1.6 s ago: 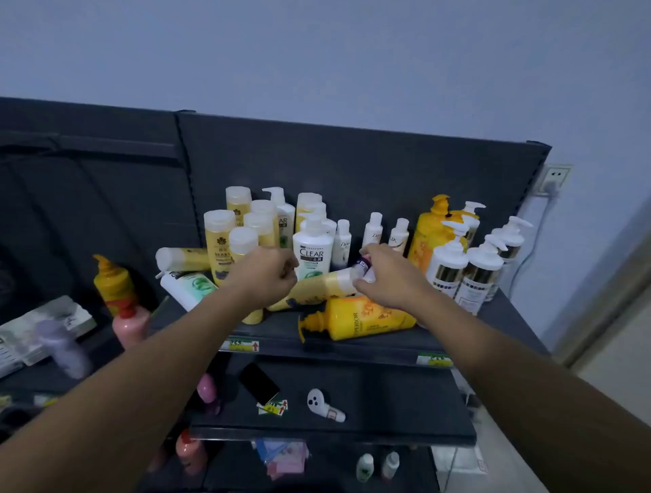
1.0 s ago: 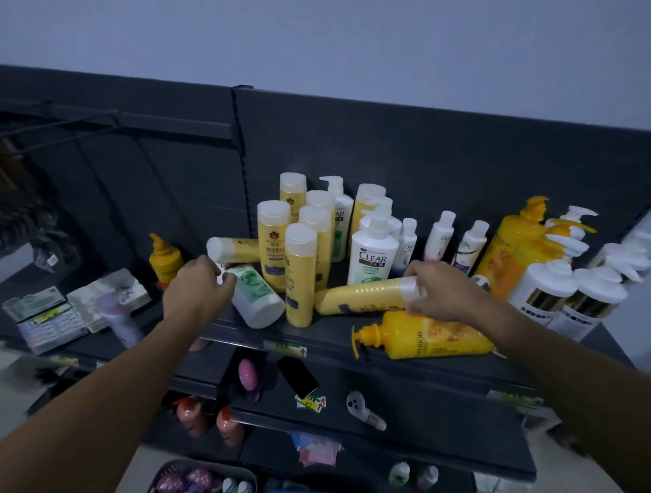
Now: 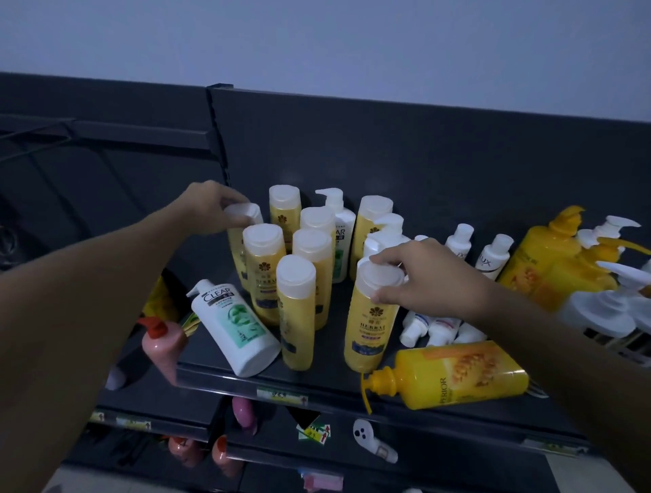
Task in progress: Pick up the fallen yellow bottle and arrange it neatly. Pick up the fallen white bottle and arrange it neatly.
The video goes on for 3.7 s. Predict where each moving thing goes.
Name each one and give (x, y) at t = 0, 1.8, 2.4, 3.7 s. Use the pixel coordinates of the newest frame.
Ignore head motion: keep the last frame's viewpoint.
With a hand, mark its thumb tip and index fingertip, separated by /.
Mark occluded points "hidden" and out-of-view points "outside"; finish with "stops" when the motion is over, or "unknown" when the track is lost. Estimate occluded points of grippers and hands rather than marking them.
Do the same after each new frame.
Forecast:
yellow Herbal bottle: (242, 242) (270, 215) stops
white Clear pump bottle: (234, 327) (233, 327) (243, 318) (236, 320)
large yellow pump bottle: (452, 375) (478, 370) (500, 351) (515, 358)
small white and blue Dove bottle: (415, 327) (415, 327) (415, 327) (450, 316)
left hand: (255, 221)/(250, 207) (243, 274)/(199, 276) (261, 288)/(235, 230) (440, 338)/(444, 317)
right hand: (369, 293)/(368, 254) (417, 398)/(395, 368) (521, 317)/(530, 273) (473, 317)/(469, 308)

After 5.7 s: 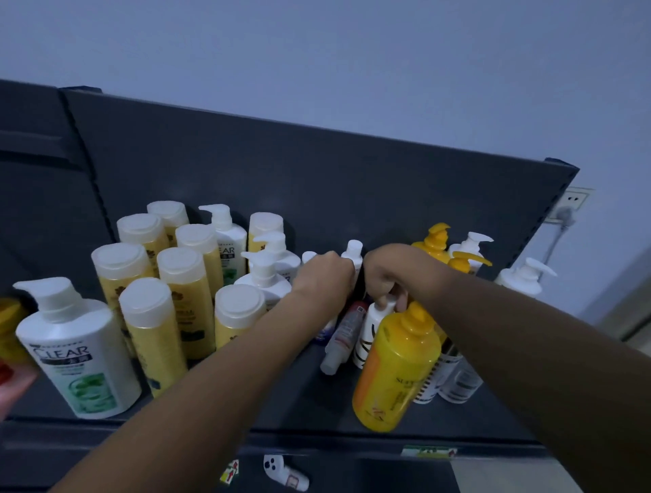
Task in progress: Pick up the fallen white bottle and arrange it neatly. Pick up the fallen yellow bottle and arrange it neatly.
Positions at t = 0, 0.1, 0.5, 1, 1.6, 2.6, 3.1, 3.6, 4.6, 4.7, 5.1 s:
yellow Herbal bottle: (155, 335) (155, 335) (155, 335) (155, 335) (155, 335) (155, 335) (136, 346) (89, 339) (103, 339) stops
white Clear pump bottle: (77, 356) (77, 356) (77, 356) (77, 356) (77, 356) (93, 357) (89, 353) (26, 371) (171, 364) (215, 361) (271, 366)
small white and blue Dove bottle: hidden (326, 321) (328, 300) stops
small white and pink Dove bottle: (344, 337) (344, 337) (346, 334) (350, 330) (352, 328) (353, 310) stops

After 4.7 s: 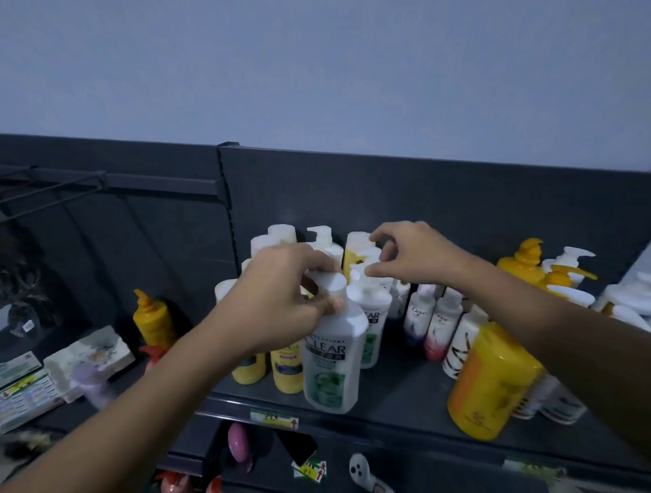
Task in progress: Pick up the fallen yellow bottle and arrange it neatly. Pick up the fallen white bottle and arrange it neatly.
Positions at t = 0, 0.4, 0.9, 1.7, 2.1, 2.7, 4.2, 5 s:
yellow Herbal bottle: (357, 248) (357, 248) (357, 248) (364, 242) (355, 245) (338, 250) stops
white Clear pump bottle: (334, 354) (374, 365) (362, 359) stops
white Clear pump bottle: (324, 247) (324, 247) (327, 247) (330, 248) (322, 187) (335, 166) hidden (369, 252)
left hand: (342, 296)/(339, 273) (388, 317)/(391, 302) (381, 236)/(370, 229) (320, 218)/(328, 212) (305, 140)/(317, 136) (328, 107)/(341, 104) (434, 234)/(437, 229) (548, 376)/(516, 324)
right hand: (365, 271)/(370, 241) (418, 247)/(425, 235) (373, 223)/(381, 220) (368, 245)/(381, 231) (350, 240)/(363, 231) (383, 224)/(388, 215) (480, 289)/(491, 289) (571, 316)/(560, 287)

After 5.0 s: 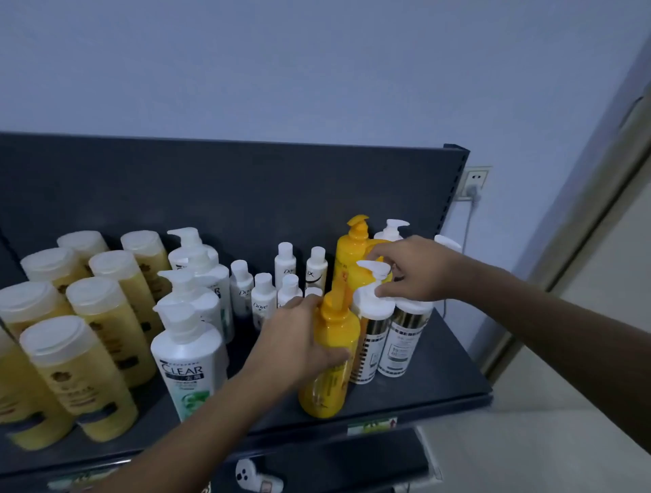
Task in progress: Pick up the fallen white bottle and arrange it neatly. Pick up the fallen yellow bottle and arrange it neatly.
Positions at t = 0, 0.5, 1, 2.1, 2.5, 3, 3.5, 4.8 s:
large yellow pump bottle: (330, 356) (335, 354) (387, 348) (383, 359) stops
small white and blue Dove bottle: (263, 300) (263, 300) (263, 300) (263, 300) (264, 302) (264, 305) (264, 308) (258, 369)
small white and pink Dove bottle: (289, 291) (289, 291) (289, 291) (289, 314) (292, 349) (302, 361) stops
small white Lux bottle: (312, 296) (312, 296) (312, 296) (311, 327) (331, 350) (335, 358) stops
small white Lux bottle: (316, 268) (316, 268) (316, 268) (316, 268) (316, 268) (316, 268) (312, 281) (333, 310)
small white and pink Dove bottle: (285, 261) (285, 261) (285, 261) (285, 261) (285, 261) (285, 261) (285, 261) (287, 280)
white and gold pump bottle: (370, 330) (386, 344) (444, 346) (443, 353) stops
left hand: (351, 350)/(330, 304) (361, 350)/(333, 301) (413, 341)/(381, 299) (288, 280)/(296, 283) (298, 311)/(287, 307) (315, 334)/(303, 319) (263, 284)/(271, 278) (247, 276)/(246, 267)
right hand: (372, 288)/(367, 260) (399, 294)/(414, 291) (461, 293)/(477, 294) (318, 293)/(320, 291) (337, 313)/(339, 309) (337, 320)/(346, 312) (311, 255)/(309, 253) (288, 258)/(282, 254)

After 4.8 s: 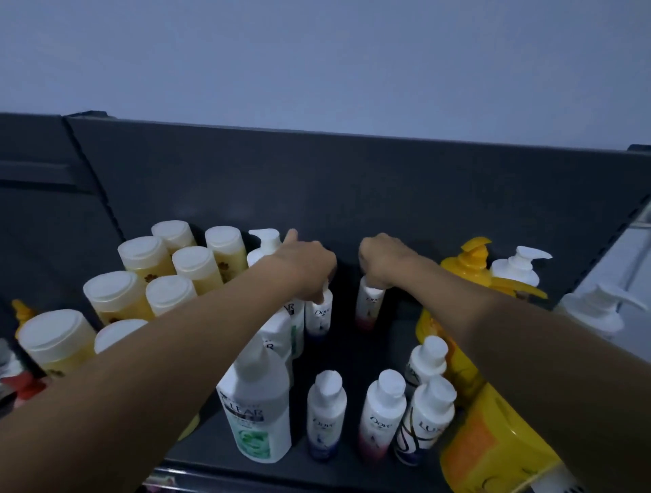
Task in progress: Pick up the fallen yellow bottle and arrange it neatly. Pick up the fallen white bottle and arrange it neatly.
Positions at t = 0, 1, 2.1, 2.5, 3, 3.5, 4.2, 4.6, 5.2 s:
yellow Herbal bottle: (120, 336) (120, 336) (120, 336) (120, 336) (120, 336) (120, 336) (137, 387) (157, 383) (177, 379)
yellow Herbal bottle: (59, 344) (59, 344) (59, 344) (59, 344) (59, 344) (59, 344) (79, 375) (78, 378) (96, 371)
small white and pink Dove bottle: (369, 302) (375, 348) (375, 348) (375, 348) (375, 348) (375, 348) (375, 348) (375, 348) hidden
small white and blue Dove bottle: (318, 311) (334, 342) stops
white and gold pump bottle: (604, 393) (604, 393) (639, 398) (634, 398) outside hidden hidden hidden hidden
left hand: (325, 295)/(326, 282) (485, 257)/(478, 238) (566, 244)/(550, 224) (434, 227)/(420, 217) (271, 287)/(263, 277) outside (41, 365)/(82, 313) (25, 364)/(78, 318) (106, 300)/(137, 273)
right hand: (375, 278)/(368, 270) (630, 273)/(640, 272) (593, 359)/(594, 351) (617, 348)/(622, 344) (527, 277)/(530, 270) (101, 335)/(137, 307) (95, 374)/(127, 315) (100, 369)/(133, 313) (145, 303)/(167, 272)

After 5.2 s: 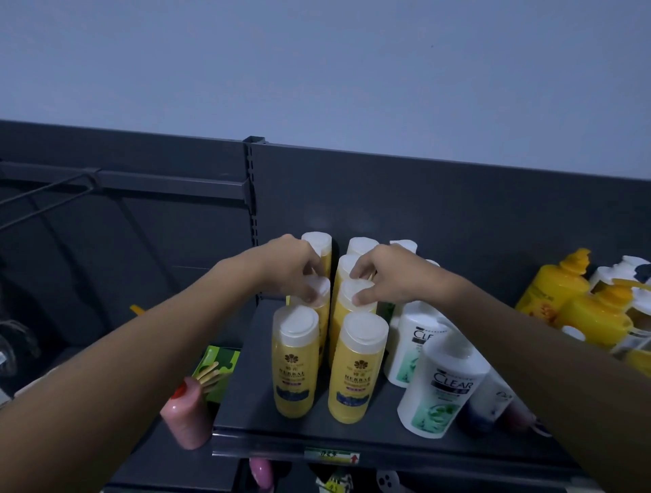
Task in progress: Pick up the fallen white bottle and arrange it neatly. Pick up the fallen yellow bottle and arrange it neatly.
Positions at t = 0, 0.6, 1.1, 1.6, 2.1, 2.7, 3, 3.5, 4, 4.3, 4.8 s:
white Clear pump bottle: (444, 384) (444, 384) (444, 384) (444, 384) (444, 384) (444, 384) (444, 384) (444, 384) (444, 384) (441, 387) (427, 380)
left hand: (318, 298)/(326, 276) (306, 300)/(325, 280) (314, 253)/(306, 239) (317, 267)/(321, 250) (317, 267)/(320, 251) (336, 239)/(319, 234) (328, 238)/(315, 234) (329, 237)/(314, 232) (460, 293)/(456, 274) (463, 341)/(462, 315) (441, 291)/(437, 279)
right hand: (352, 300)/(351, 275) (351, 296)/(351, 278) (350, 270)/(349, 252) (354, 272)/(346, 253) (356, 270)/(346, 254) (373, 254)/(346, 232) (372, 247)/(346, 239) (367, 245)/(341, 225) (486, 291)/(473, 275) (478, 371)/(468, 331) (454, 384)/(464, 353)

